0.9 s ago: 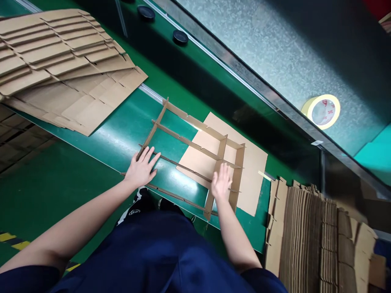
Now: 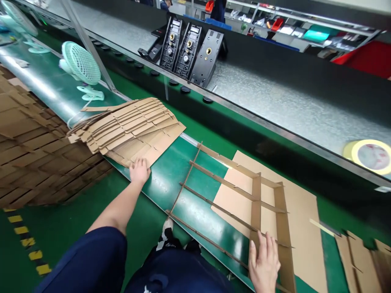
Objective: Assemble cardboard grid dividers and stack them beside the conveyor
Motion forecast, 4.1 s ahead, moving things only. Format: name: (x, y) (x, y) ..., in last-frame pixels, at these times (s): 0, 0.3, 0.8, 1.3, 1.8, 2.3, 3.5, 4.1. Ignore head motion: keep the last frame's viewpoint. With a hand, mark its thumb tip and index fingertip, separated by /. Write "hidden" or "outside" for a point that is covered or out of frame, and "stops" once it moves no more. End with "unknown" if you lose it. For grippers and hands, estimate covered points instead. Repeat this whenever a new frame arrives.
short slotted cardboard strip: (160, 146) (176, 150) (255, 195) (242, 206) (238, 202) (236, 204) (235, 204) (234, 208)
left hand: (150, 167)/(146, 157) (164, 179)/(154, 167) (195, 204)/(195, 188) (193, 203)/(194, 187) stops
right hand: (253, 243)/(259, 229) (232, 227)/(235, 214) (238, 219)/(239, 215) (235, 226)/(235, 223) (231, 224)/(233, 220) (230, 223)/(235, 217) (236, 181)/(246, 174) (238, 172)/(244, 168)

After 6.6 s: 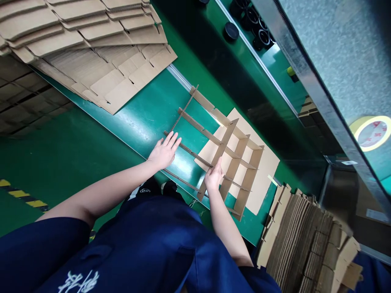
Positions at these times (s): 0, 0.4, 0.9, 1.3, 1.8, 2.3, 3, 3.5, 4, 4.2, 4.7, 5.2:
short slotted cardboard strip: (217, 158) (218, 160) (219, 157) (216, 157) (214, 158) (217, 159) (206, 152) stops
short slotted cardboard strip: hidden hidden hidden hidden hidden hidden (140, 73) (176, 84) (207, 147) (205, 146) (199, 143) (197, 143)
left hand: (175, 153)/(180, 138) (175, 153)/(181, 138) (175, 153)/(181, 138) (174, 153)/(181, 139) (174, 153)/(181, 139) (173, 153)/(181, 138) (142, 108)/(132, 93) (155, 131)/(145, 113) (177, 153)/(180, 138) (176, 155)/(180, 139) unknown
right hand: (212, 170)/(221, 157) (212, 166)/(222, 156) (223, 147)/(232, 143) (225, 144)/(226, 140) (219, 139)/(230, 134) (223, 135)/(229, 129) (218, 176)/(225, 166) (189, 152)/(199, 141) (197, 159)/(201, 155) (194, 158)/(197, 156) (191, 156)/(197, 150) (189, 155)/(199, 149)

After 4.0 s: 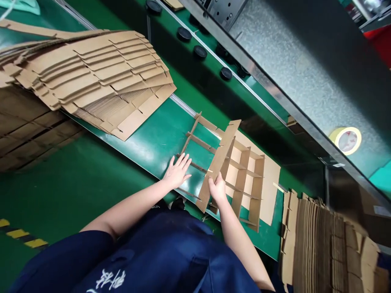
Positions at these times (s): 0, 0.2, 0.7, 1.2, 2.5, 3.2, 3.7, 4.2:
cardboard grid divider: (219, 173) (219, 173) (219, 173) (219, 173) (219, 173) (223, 175) (223, 167) (54, 141)
short slotted cardboard strip: (240, 181) (240, 181) (240, 181) (240, 181) (240, 181) (246, 187) (251, 172) (107, 119)
short slotted cardboard strip: (226, 165) (226, 165) (226, 165) (226, 165) (226, 165) (236, 177) (241, 180) (24, 149)
short slotted cardboard strip: (218, 164) (216, 163) (209, 161) (207, 161) (204, 160) (202, 164) (191, 159) outside
right hand: (211, 176)/(212, 171) (207, 176)/(208, 173) (203, 173)/(207, 167) (201, 172)/(208, 166) (225, 151)/(229, 145) (255, 201)/(253, 194) (253, 188)/(251, 186) unknown

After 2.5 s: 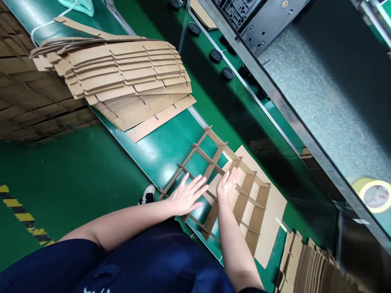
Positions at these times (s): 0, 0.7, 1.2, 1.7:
cardboard grid divider: (217, 194) (219, 196) (219, 185) (79, 128)
short slotted cardboard strip: (241, 205) (243, 217) (251, 201) (120, 121)
short slotted cardboard strip: (217, 207) (235, 205) (240, 212) (42, 134)
short slotted cardboard strip: (205, 177) (202, 179) (192, 173) outside
left hand: (199, 202)/(205, 185) (184, 172)/(189, 165) (159, 169)/(166, 160) outside
right hand: (229, 173)/(234, 167) (251, 235)/(251, 226) (252, 220)/(250, 217) unknown

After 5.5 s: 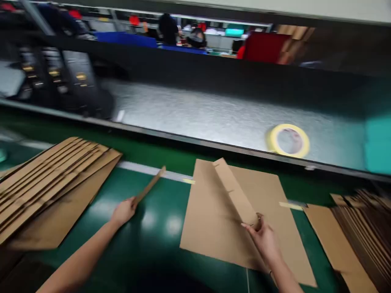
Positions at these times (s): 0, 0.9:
short slotted cardboard strip: (141, 195) (134, 210)
long slotted cardboard strip: (241, 203) (215, 199)
left hand: (135, 204)/(137, 202) (131, 214)/(139, 203)
right hand: (236, 220)/(246, 213) (197, 189)/(200, 185)

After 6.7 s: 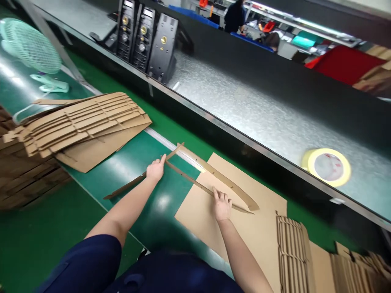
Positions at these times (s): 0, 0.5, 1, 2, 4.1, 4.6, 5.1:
short slotted cardboard strip: (147, 175) (145, 175) (144, 179) (145, 172) (139, 183) (144, 175) (143, 174)
long slotted cardboard strip: hidden outside (274, 273) (192, 218) (192, 222) stops
long slotted cardboard strip: hidden hidden hidden hidden outside (168, 238) (154, 246)
left hand: (160, 168)/(165, 155) (143, 184)/(140, 171) (138, 184)/(138, 179) (133, 183)/(137, 166) (114, 201)/(115, 199) (108, 201)/(103, 187) (106, 206)/(112, 186)
right hand: (219, 201)/(215, 189) outside unknown

